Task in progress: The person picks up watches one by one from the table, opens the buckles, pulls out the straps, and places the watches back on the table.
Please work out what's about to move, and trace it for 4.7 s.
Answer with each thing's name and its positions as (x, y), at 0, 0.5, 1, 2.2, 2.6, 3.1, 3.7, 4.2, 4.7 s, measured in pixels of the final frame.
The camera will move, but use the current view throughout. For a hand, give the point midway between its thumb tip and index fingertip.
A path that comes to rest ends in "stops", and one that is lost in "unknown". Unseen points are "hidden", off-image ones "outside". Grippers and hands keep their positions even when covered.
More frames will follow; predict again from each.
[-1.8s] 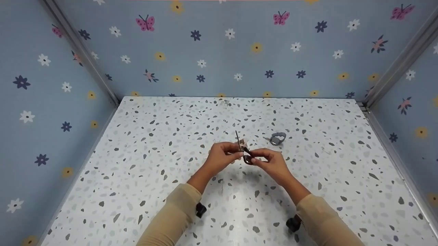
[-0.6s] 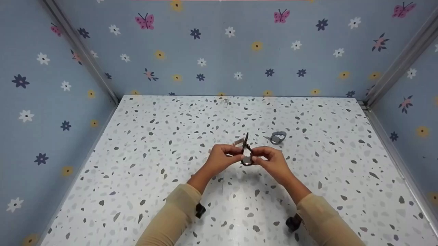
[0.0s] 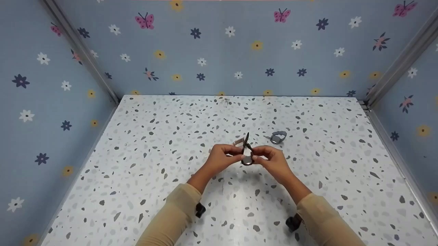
black wristwatch: (247, 157) (247, 157) (247, 157) (248, 157) (248, 157) (248, 157) (247, 157) (237, 157) (239, 155)

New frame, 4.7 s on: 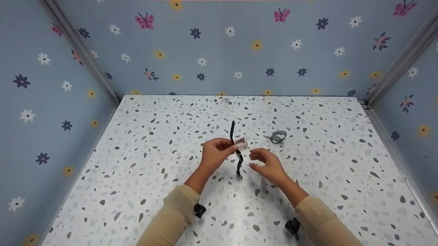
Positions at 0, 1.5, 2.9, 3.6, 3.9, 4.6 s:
black wristwatch: (239, 154) (242, 157) (229, 156) (212, 154) (205, 152) (194, 152)
left hand: (230, 142) (232, 141) (218, 140) (201, 139) (193, 137) (183, 139)
right hand: (244, 155) (240, 154) (254, 150) (266, 146) (268, 146) (275, 144)

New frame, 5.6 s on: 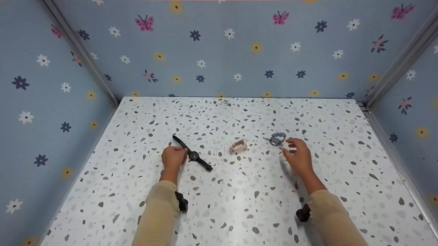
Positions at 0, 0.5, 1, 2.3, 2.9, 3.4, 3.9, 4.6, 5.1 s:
left hand: (181, 146) (182, 146) (187, 148) (205, 150) (216, 151) (222, 153) (226, 155) (228, 155) (230, 152)

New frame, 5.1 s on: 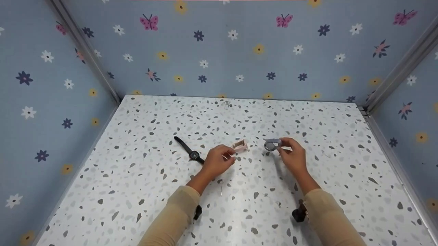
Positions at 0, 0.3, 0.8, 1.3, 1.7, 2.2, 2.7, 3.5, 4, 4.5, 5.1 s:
gray-blue wristwatch: (272, 145) (271, 145) (268, 147) (265, 148) (261, 149) (257, 153) (255, 154) stops
left hand: (230, 152) (231, 151) (233, 151) (235, 150) (239, 148) (246, 148) (247, 151) stops
right hand: (273, 141) (272, 141) (269, 143) (266, 144) (263, 146) (257, 149) (255, 151) stops

